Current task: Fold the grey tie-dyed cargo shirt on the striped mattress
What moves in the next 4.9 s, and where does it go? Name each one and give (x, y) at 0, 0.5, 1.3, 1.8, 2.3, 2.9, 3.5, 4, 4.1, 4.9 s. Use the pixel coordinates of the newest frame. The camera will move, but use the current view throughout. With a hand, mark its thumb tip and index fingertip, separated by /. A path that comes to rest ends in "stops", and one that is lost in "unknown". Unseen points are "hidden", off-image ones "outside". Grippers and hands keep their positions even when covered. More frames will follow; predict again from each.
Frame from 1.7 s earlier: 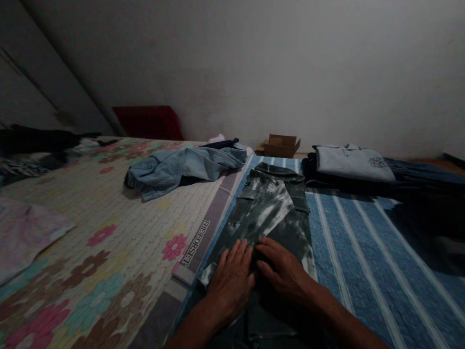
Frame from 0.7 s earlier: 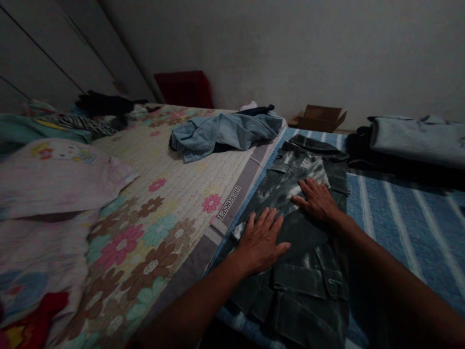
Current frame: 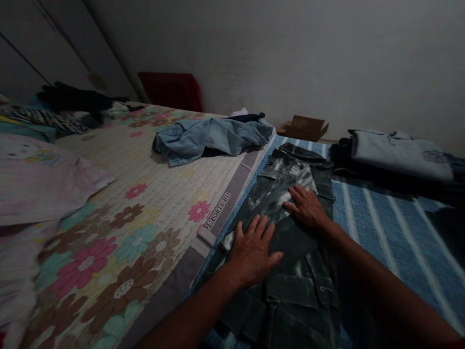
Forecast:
left hand: (284, 253)/(275, 226) (283, 252)/(276, 226) (270, 251)/(274, 234) (267, 245)/(272, 236) (271, 248)/(270, 234) (266, 256)/(265, 227) (281, 236)/(279, 207) (284, 236)/(280, 207) (286, 235)/(280, 207) (295, 232)/(286, 205)
right hand: (285, 203)/(289, 190) (294, 211)/(292, 200) (282, 271)/(267, 256) (280, 272)/(263, 264) (284, 274)/(263, 264) (273, 207)/(277, 189) (281, 181)/(288, 171) (284, 178)/(291, 172) (289, 176)/(293, 173) (292, 212)/(301, 194)

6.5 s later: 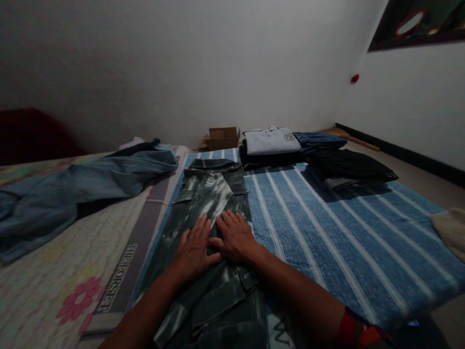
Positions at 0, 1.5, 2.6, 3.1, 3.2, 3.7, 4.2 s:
left hand: (219, 252)/(213, 223) (209, 253)/(211, 226) (196, 183)/(195, 182) (192, 186)/(193, 183) (185, 187)/(187, 184) (182, 195)/(184, 195) (190, 190)/(185, 193)
right hand: (209, 241)/(216, 219) (213, 246)/(214, 226) (220, 252)/(216, 235) (215, 230)/(213, 221) (200, 204)/(201, 200) (184, 181)/(189, 180) (185, 177)/(188, 177)

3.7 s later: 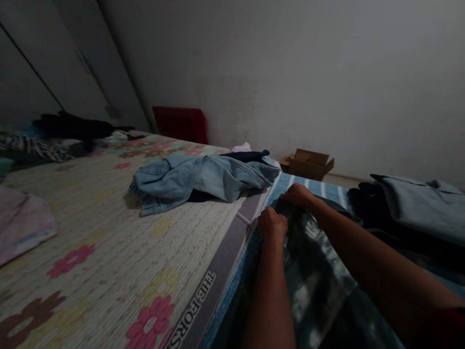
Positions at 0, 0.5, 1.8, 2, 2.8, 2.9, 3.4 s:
grey tie-dyed cargo shirt: (305, 289) (303, 287) (301, 283) (300, 280) stops
left hand: (277, 217)/(276, 215) (287, 214)/(276, 213) (276, 209)/(273, 214) (276, 208)/(272, 213) (275, 207)/(271, 212) (275, 207)/(271, 212) (309, 204)/(305, 203)
right hand: (281, 198)/(286, 200) (282, 193)/(286, 195) (283, 191)/(283, 191) (310, 192)/(308, 195) (357, 217)/(350, 207) (356, 218)/(349, 207) (353, 220)/(350, 208)

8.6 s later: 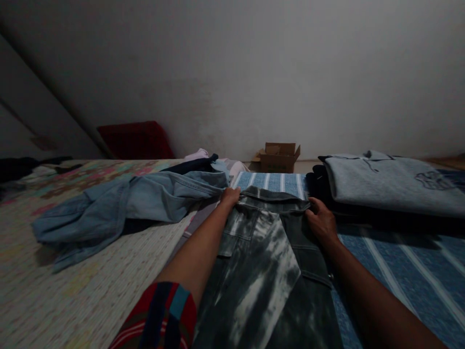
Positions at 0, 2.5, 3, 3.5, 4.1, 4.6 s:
grey tie-dyed cargo shirt: (265, 293) (266, 299) (265, 303) (261, 296) (265, 290) (266, 299)
right hand: (307, 209)/(306, 198) (238, 201)/(241, 202) (238, 204)/(239, 204) (272, 244)/(267, 246) (283, 241)/(284, 230) (283, 244)/(284, 238)

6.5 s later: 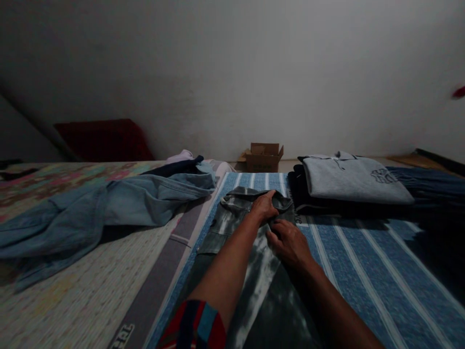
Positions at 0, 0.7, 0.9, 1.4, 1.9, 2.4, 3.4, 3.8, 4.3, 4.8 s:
right hand: (269, 232)/(271, 237) (270, 234)/(270, 236) (270, 234)/(270, 237) (270, 236)/(269, 236) (271, 228)/(270, 229) (247, 194)/(247, 195) (246, 190)/(248, 192) (248, 189)/(249, 192) (238, 196)/(233, 187) (240, 188)/(240, 187)

